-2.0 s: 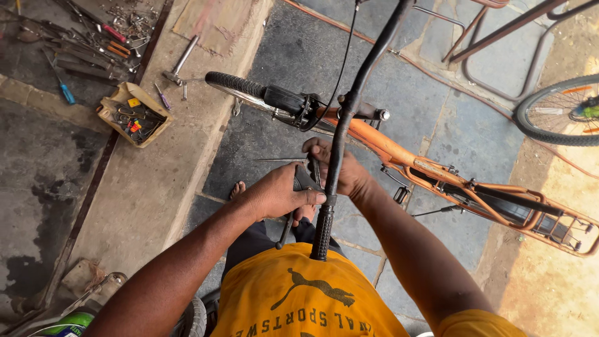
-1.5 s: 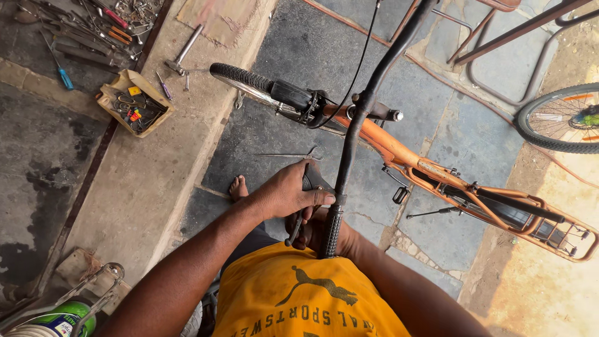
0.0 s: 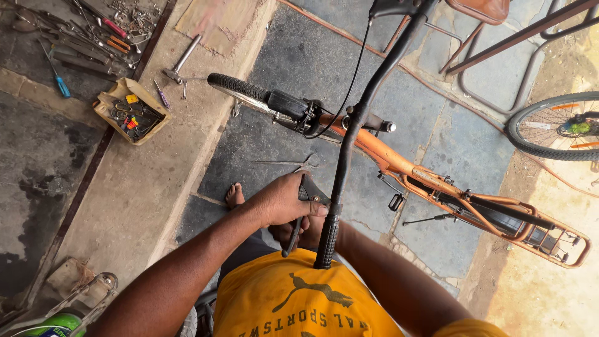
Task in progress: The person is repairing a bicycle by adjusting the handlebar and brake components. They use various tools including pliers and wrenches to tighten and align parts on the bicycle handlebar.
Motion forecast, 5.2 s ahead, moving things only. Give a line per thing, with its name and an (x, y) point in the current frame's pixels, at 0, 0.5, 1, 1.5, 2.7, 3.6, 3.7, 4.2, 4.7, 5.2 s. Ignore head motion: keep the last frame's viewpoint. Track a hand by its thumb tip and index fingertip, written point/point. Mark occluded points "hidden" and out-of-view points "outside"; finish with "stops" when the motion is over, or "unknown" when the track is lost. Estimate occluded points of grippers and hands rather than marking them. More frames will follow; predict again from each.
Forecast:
orange bicycle: (382, 154) (389, 151) (388, 151) (382, 159) (389, 162) (402, 163) (400, 163) (387, 159) (391, 162) (394, 153)
small silver wrench: hidden hidden (347, 200) (348, 227) (350, 218) hidden hidden hidden hidden hidden
left hand: (325, 212)/(312, 194) (327, 207)/(315, 190) (327, 207)/(313, 193) (294, 212)/(308, 217) (315, 204)/(319, 195) (327, 199)/(326, 205) (327, 200)/(325, 205) (327, 199)/(320, 202) (328, 202)/(319, 207) (327, 205)/(314, 216)
right hand: (294, 209)/(296, 229) (324, 225)/(316, 233) (346, 199)/(359, 215) (351, 232)/(351, 238) (356, 229)/(349, 228) (328, 224)/(317, 218) (329, 221)/(318, 216) (336, 221)/(324, 217) (337, 218)/(323, 220) (341, 205)/(348, 211)

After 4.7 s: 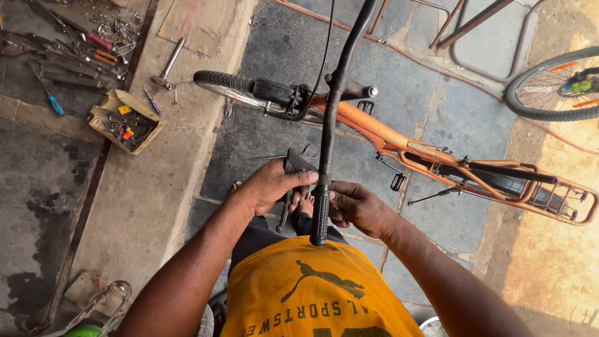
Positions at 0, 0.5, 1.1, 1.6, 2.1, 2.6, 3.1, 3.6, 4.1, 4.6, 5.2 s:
orange bicycle: (374, 129) (377, 120) (385, 123) (388, 124) (373, 128) (375, 127) (372, 118) (376, 119) (399, 125) (386, 125) (387, 125)
small silver wrench: hidden hidden (332, 193) hidden hidden hidden hidden (339, 178) hidden hidden hidden
right hand: (328, 193)/(315, 198) (332, 181)/(340, 186) (332, 206)/(322, 201) (322, 209)/(310, 202) (315, 207)/(305, 204) (328, 192)/(320, 197) (330, 184)/(326, 193) (345, 184)/(339, 186) (329, 207)/(317, 203) (316, 202)/(307, 199) (328, 188)/(323, 197)

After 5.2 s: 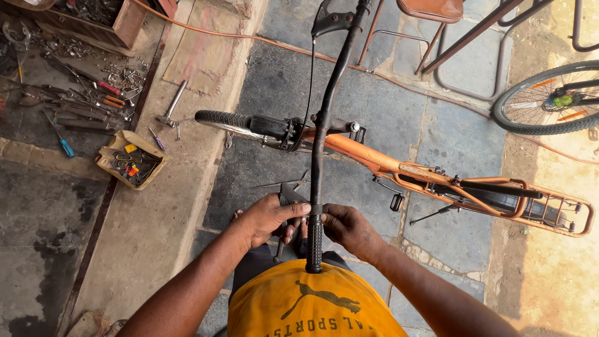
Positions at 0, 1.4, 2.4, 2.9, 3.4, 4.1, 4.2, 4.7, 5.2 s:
orange bicycle: (369, 157) (372, 148) (369, 156) (364, 150) (360, 141) (370, 144) (374, 147) (397, 153) (403, 156)
left hand: (307, 207)/(299, 218) (306, 208)/(307, 209) (307, 207)/(298, 216) (307, 206)/(301, 217) (309, 207)/(299, 217) (310, 205)/(308, 213) (308, 205)/(308, 213) (300, 205)/(295, 212) (302, 200)/(297, 210)
right hand: (320, 217)/(316, 226) (330, 222)/(320, 221) (323, 223)/(310, 217) (324, 220)/(311, 221) (325, 215)/(330, 220) (321, 229)/(308, 225) (319, 233)/(306, 225) (322, 229)/(314, 226) (322, 217)/(311, 217)

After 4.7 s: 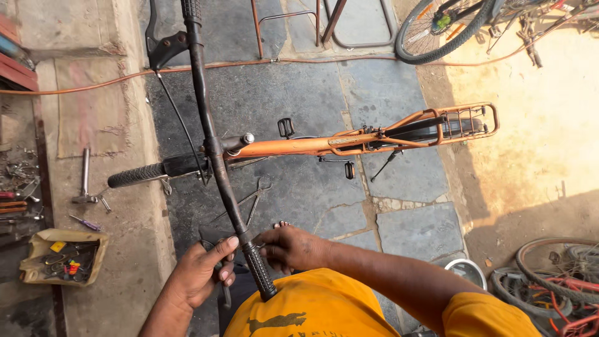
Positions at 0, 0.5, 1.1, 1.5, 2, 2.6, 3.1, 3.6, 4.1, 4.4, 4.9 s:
orange bicycle: (304, 147) (309, 148) (275, 149) (259, 142) (264, 148) (276, 151) (278, 161) (274, 147) (262, 128) (263, 127) (255, 133)
left hand: (232, 241)/(232, 249) (230, 236)/(231, 247) (240, 240)/(239, 252) (240, 239)/(239, 253) (240, 243)/(240, 243) (234, 242)/(241, 239) (235, 240)/(237, 243) (237, 244)/(232, 253) (244, 240)/(245, 243) (247, 242)/(257, 248) (241, 241)/(244, 242)
right hand: (265, 252)/(258, 253) (259, 241)/(250, 246) (258, 242)/(259, 253) (263, 236)/(272, 240) (267, 228)/(267, 233) (262, 250)/(255, 253) (259, 245)/(254, 251) (257, 246)/(255, 256) (264, 244)/(265, 253) (267, 240)/(271, 245) (275, 225)/(275, 230)

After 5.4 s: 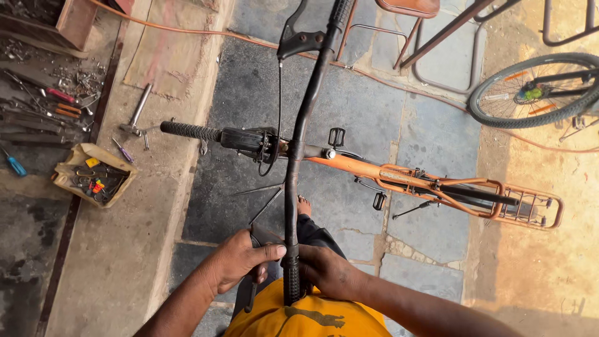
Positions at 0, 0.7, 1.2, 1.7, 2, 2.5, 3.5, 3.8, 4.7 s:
orange bicycle: (353, 167) (369, 173) (354, 167) (334, 158) (322, 151) (320, 148) (320, 153) (335, 168) (332, 204)
left hand: (284, 250)/(275, 255) (278, 244)/(277, 249) (285, 250)/(278, 255) (288, 256)/(282, 257) (287, 256)/(286, 256) (284, 256)/(278, 259) (285, 257)/(281, 258) (277, 240)/(276, 238) (248, 242)/(264, 247)
right hand: (296, 268)/(285, 261) (295, 261)/(288, 266) (296, 252)/(293, 266) (305, 261)/(304, 275) (314, 263)/(313, 272) (310, 259)/(309, 267) (301, 248)/(316, 250) (331, 245)/(333, 249) (316, 255)/(321, 250)

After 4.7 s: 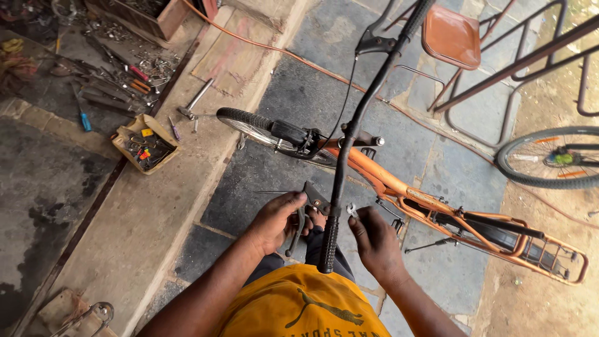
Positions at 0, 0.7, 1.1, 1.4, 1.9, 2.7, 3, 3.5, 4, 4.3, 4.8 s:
orange bicycle: (379, 176) (357, 178) (348, 174) (383, 183) stops
small silver wrench: (354, 213) (320, 196) (307, 177) (221, 189) (160, 198) (179, 177) stops
small purple-handled screwdriver: (174, 128) (174, 128) (174, 128) (174, 128) (174, 128) (174, 126) (186, 121) (202, 124) (179, 145) (169, 164) (258, 252)
left hand: (300, 195)/(311, 204) (311, 205)/(318, 198) (273, 201)/(280, 202) (228, 180)/(246, 184) (158, 200)/(160, 204) (176, 183)/(175, 179) (182, 200)/(180, 202) (181, 236)/(181, 237) (157, 165)/(161, 165) (176, 198)/(178, 199) (252, 225)/(268, 219)
right hand: (354, 222)/(358, 221) (320, 206)/(325, 198) (310, 196)/(311, 181) (224, 190)/(219, 175) (193, 146)/(196, 145) (175, 130)/(178, 126) (187, 127)/(191, 123) (197, 129)/(203, 133) (175, 151)/(175, 154) (172, 175)/(177, 175) (246, 264)/(254, 261)

